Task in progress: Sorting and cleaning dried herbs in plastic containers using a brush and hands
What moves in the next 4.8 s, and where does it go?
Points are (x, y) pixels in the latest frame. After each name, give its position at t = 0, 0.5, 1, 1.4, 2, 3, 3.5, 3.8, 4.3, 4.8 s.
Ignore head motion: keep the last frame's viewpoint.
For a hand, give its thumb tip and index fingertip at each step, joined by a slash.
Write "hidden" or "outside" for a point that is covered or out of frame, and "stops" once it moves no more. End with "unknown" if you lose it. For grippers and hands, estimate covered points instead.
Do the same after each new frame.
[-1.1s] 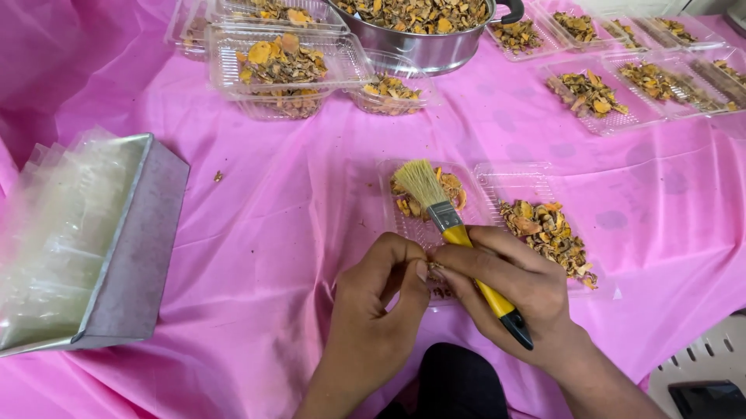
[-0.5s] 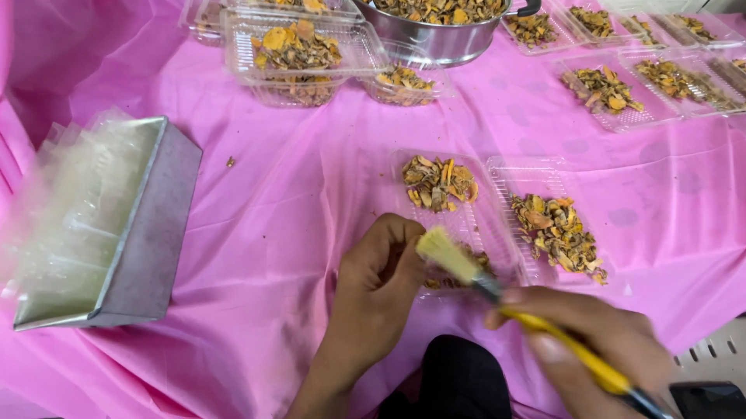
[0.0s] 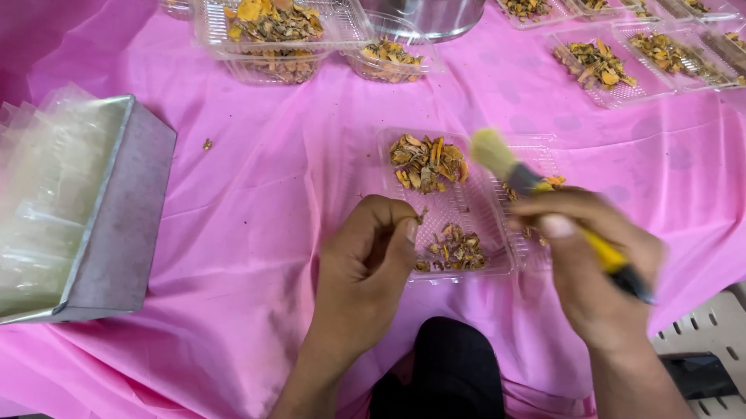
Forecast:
yellow-handled paintbrush: (557, 212) (465, 119) (512, 185) (493, 198) (491, 202) (574, 227) (587, 245) (590, 251) (482, 223) (565, 277)
small dried herb piece: (421, 216) (434, 128) hidden hidden hidden hidden hidden hidden hidden hidden
small orange dried herb slice: hidden hidden hidden (456, 237) (442, 231) (440, 234) (430, 224) (427, 224) (439, 239) (408, 219)
left hand: (413, 228)/(415, 241) (401, 223)/(403, 218) (420, 236)/(425, 218) (397, 245)/(399, 235) (431, 242)/(440, 244) (431, 246)/(434, 245) (417, 238)/(421, 241) (416, 239)/(418, 242) (429, 245)/(431, 254) (395, 235)/(399, 247)
right hand: (537, 228)/(510, 218) (432, 143)/(437, 146) (488, 235)/(455, 220) (461, 242)/(456, 241) (445, 237)/(449, 232) (562, 258)/(525, 219) (617, 273)/(564, 239) (628, 272)/(573, 247) (449, 254)/(446, 226) (546, 282)/(531, 249)

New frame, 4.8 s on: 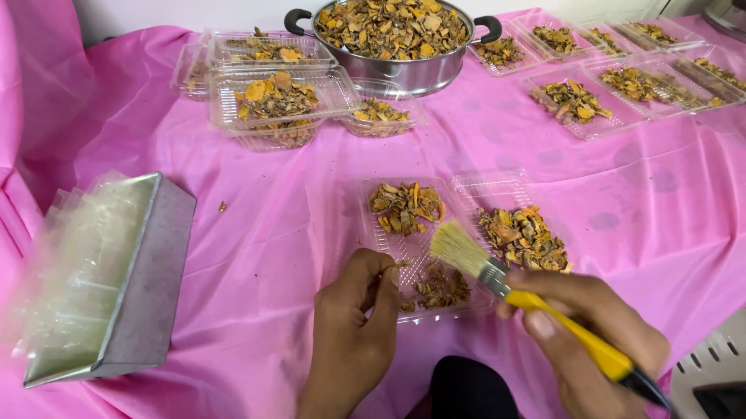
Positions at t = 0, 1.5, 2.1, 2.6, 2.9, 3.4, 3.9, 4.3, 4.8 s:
yellow-handled paintbrush: (542, 312) (453, 222) (454, 246) (449, 236) (447, 243) (472, 242) (484, 250) (480, 253) (527, 316)
left hand: (392, 280)/(395, 291) (385, 269)/(392, 260) (381, 270)/(391, 269) (384, 268)/(392, 262) (384, 269)/(392, 264) (422, 290)/(427, 285) (435, 292)/(441, 293) (427, 303)/(428, 303) (402, 290)/(399, 297)
right hand: (525, 318)/(510, 288) (451, 261)/(412, 254) (446, 295)/(418, 291) (438, 285)/(428, 290) (439, 294)/(429, 299) (446, 280)/(436, 276) (443, 284)/(439, 272) (456, 284)/(437, 261) (569, 331)/(509, 306)

